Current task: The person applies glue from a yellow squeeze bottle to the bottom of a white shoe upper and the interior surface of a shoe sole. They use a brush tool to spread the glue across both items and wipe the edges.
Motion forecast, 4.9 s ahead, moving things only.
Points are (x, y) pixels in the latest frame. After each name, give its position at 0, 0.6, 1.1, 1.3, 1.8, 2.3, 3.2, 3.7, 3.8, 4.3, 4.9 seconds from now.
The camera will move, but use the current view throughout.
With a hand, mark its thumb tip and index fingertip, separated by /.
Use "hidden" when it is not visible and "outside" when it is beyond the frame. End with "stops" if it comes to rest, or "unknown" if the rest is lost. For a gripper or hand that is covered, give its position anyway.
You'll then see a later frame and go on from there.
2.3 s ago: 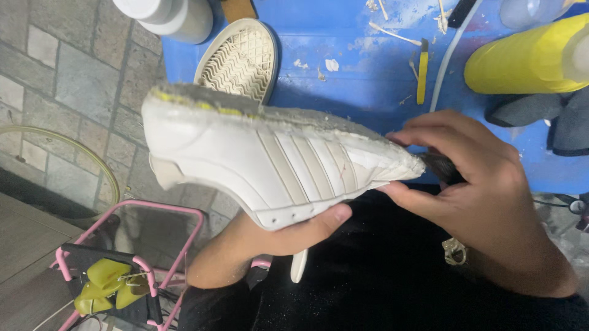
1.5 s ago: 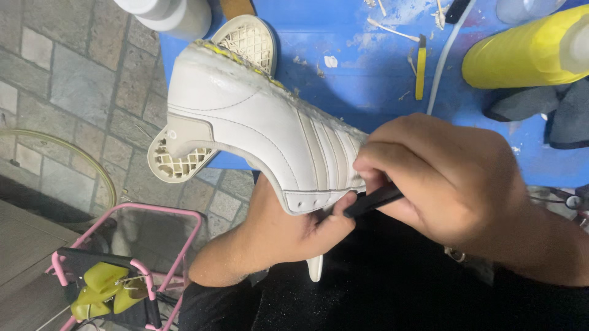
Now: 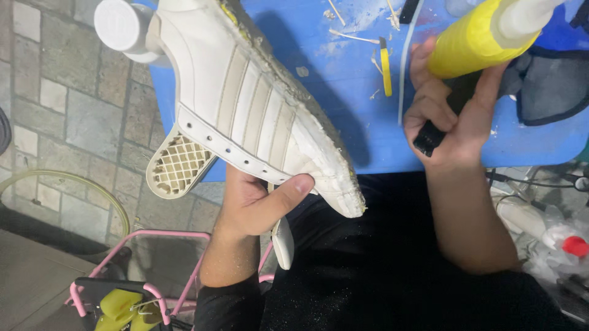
white shoe upper: (253, 106) (271, 89) (280, 76) (282, 72) (282, 58) (283, 59) (299, 86) (277, 81) (284, 82) (279, 76) (279, 72)
black glue brush: (446, 115) hidden hidden hidden hidden hidden hidden (446, 98) (451, 100) (473, 153) (481, 203)
yellow squeeze bottle: (483, 39) (515, 172) (516, 158) (520, 157) (525, 175) (534, 192) (563, 159) (466, 33) (472, 30) (482, 36) (482, 36)
left hand: (303, 181)/(299, 136) (317, 156)/(322, 132) (318, 143)/(325, 110) (319, 134)/(326, 109) (314, 115)/(323, 85) (304, 93)/(314, 58) (280, 86)/(300, 30) (284, 142)/(300, 87) (293, 147)/(303, 89) (309, 145)/(319, 105) (318, 134)/(326, 96)
right hand: (511, 53)/(448, 53) outside/(556, 124) outside/(565, 132) outside/(569, 136) outside/(586, 146) outside outside/(576, 117) (481, 35)/(400, 44) (483, 38)/(402, 48) (490, 159)/(482, 149) (472, 228)/(497, 196)

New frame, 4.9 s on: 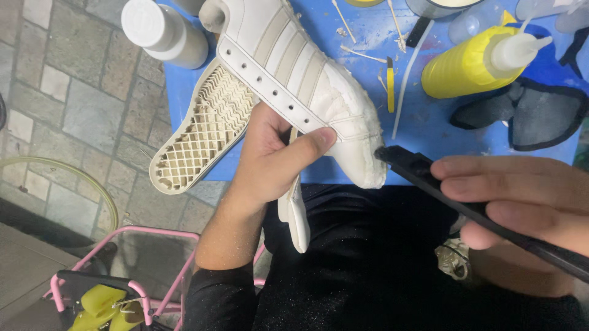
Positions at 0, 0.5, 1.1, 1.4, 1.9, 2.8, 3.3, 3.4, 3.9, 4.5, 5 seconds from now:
white shoe upper: (294, 78) (288, 78) (315, 110) (314, 121) (302, 133) (299, 151) (293, 151) (293, 149) (289, 142) (285, 139) (246, 194)
black glue brush: (474, 210) (477, 220) (485, 217) (481, 196) (471, 179) (457, 182) (453, 182) (452, 181) (440, 177) (454, 169) (501, 166)
left hand: (326, 137)/(335, 103) (314, 112)/(321, 83) (303, 99)/(323, 75) (290, 90)/(320, 89) (234, 84)/(302, 85) (228, 100)/(307, 97) (227, 105)/(304, 101) (229, 104)/(304, 100) (220, 102)/(289, 94) (221, 103)/(295, 97) (224, 117)/(290, 104)
right hand: (465, 234)/(489, 202) (469, 240)/(497, 218) (478, 230)/(500, 226) (504, 222)/(509, 200) (481, 188)/(487, 165) (486, 185)/(473, 175) (465, 202)/(476, 194) (450, 197)/(458, 190) (464, 202)/(463, 188) (447, 188)/(457, 180) (470, 167)/(499, 151)

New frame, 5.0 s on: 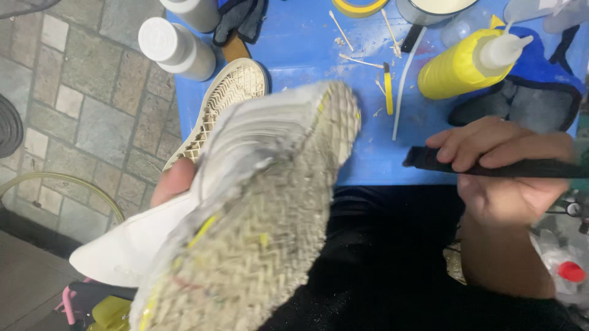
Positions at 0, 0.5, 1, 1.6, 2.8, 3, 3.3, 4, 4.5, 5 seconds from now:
white shoe upper: (248, 202) (363, 202) (439, 210) outside hidden hidden hidden hidden hidden hidden
black glue brush: (492, 165) hidden hidden outside outside outside outside outside (556, 197) (478, 168)
cream rubber shoe sole: (216, 110) (216, 110) (216, 110) (216, 110) (216, 110) (216, 110) (216, 110) (216, 110) (312, 115) (333, 126)
left hand: (226, 131)/(287, 115) (271, 136)/(318, 143) (372, 144)/(408, 159) (398, 232)/(409, 234) (405, 200)/(402, 201) (397, 198)/(396, 199) (391, 205)/(393, 204) (334, 183)/(332, 146) (280, 186)/(249, 129) (290, 192)/(262, 149)
right hand: (463, 168)/(490, 151) (469, 169)/(457, 138) (539, 213)/(529, 191) outside outside outside outside outside (552, 209)/(567, 179) (453, 171)/(470, 154)

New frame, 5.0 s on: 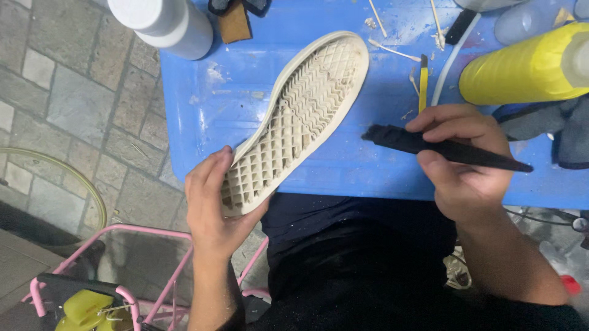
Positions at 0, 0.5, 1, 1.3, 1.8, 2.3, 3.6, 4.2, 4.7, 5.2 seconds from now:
black glue brush: (446, 150) (359, 137) (347, 125) (340, 136) (346, 160) (359, 131) (346, 136) (345, 133) (334, 164) (348, 181)
cream rubber shoe sole: (293, 124) (265, 100) (254, 97) (219, 122) (229, 120) (249, 118) (245, 159) (258, 157) (193, 142) (154, 145)
left hand: (266, 191)/(226, 155) (281, 183)/(212, 193) (274, 204)/(232, 167) (248, 184)/(254, 162) (246, 169)/(242, 152) (229, 197)/(247, 139) (267, 229)/(290, 169) (272, 228)/(294, 175) (221, 213)/(251, 150) (166, 215)/(199, 149)
right hand: (422, 155)/(437, 136) (333, 143)/(316, 121) (306, 137)/(299, 117) (302, 161)/(292, 125) (306, 179)/(294, 128) (313, 156)/(303, 122) (314, 143)/(309, 150) (307, 150)/(307, 138) (299, 178)/(296, 168) (317, 189)/(313, 181)

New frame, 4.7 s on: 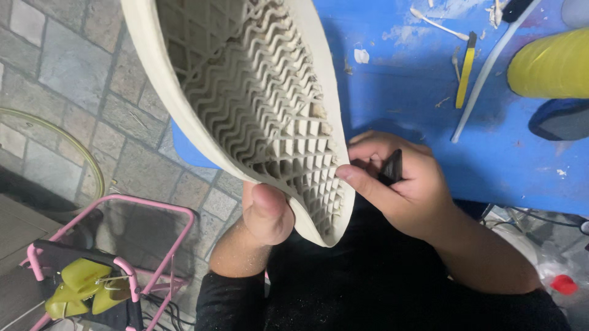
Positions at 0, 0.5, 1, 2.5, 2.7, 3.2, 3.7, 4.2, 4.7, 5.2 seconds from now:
black glue brush: (390, 169) (396, 190) (413, 175) (431, 182) (432, 180) (430, 167) (424, 158) outside (521, 157) (455, 180)
yellow squeeze bottle: (552, 65) (552, 65) (552, 65) (552, 65) (552, 65) (552, 65) (552, 65) (579, 56) (455, 108) (517, 92)
cream rubber shoe sole: (271, 115) (229, 111) (212, 175) (343, 134) (345, 154) (350, 171) (323, 102) (335, 103) (357, 59) (357, 59)
left hand: (262, 197)/(299, 129) (199, 184)/(242, 113) (226, 195)/(206, 112) (277, 54)/(270, 28) (284, 53)/(280, 33) (299, 74)/(272, 75) (259, 118)/(341, 77) (295, 76)/(308, 59) (468, 193)/(471, 81) (424, 161)/(406, 71)
right hand: (345, 174)/(344, 162) (358, 190)/(355, 179) (373, 177)/(365, 139) (394, 202)/(384, 157) (405, 205)/(386, 163) (416, 197)/(386, 165) (387, 177)/(386, 135) (524, 103)/outside (428, 135)/(526, 80) outside/(507, 87)

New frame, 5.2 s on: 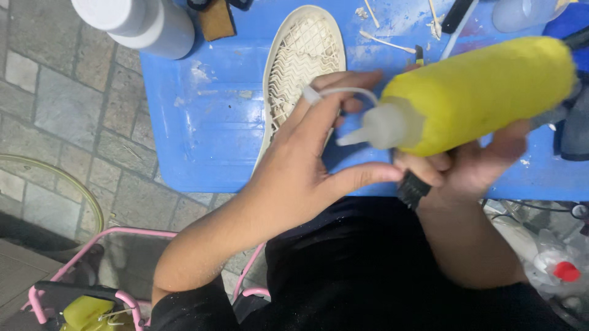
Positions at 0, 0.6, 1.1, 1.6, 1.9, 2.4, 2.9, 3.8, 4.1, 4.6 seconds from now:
black glue brush: (421, 182) (465, 135) (478, 115) (411, 128) (398, 127) (396, 128) (401, 138) (397, 151) (392, 161) (388, 179)
yellow squeeze bottle: (469, 97) (501, 65) (497, 46) (461, 52) (453, 57) (449, 64) (449, 65) (441, 76) (431, 92) (422, 116)
cream rubber shoe sole: (299, 83) (290, 127) (303, 150) (300, 133) (312, 134) (312, 134) (308, 131) (304, 128) (299, 126) (295, 122)
left hand: (377, 167)/(345, 91) (267, 131)/(280, 101) (252, 90)/(321, 72) (262, 90)/(318, 93) (285, 88)/(331, 93) (286, 87)/(333, 88) (281, 86)/(335, 93) (276, 86)/(331, 94) (267, 86)/(326, 92) (257, 80)/(320, 87)
right hand: (532, 136)/(452, 94) (511, 103)/(478, 69) (538, 82)/(460, 84) (432, 76)/(427, 74) (410, 71)/(424, 58) (405, 82)/(417, 66) (404, 83)/(421, 64) (403, 102)/(421, 64) (396, 119)/(430, 68) (387, 143)/(412, 96)

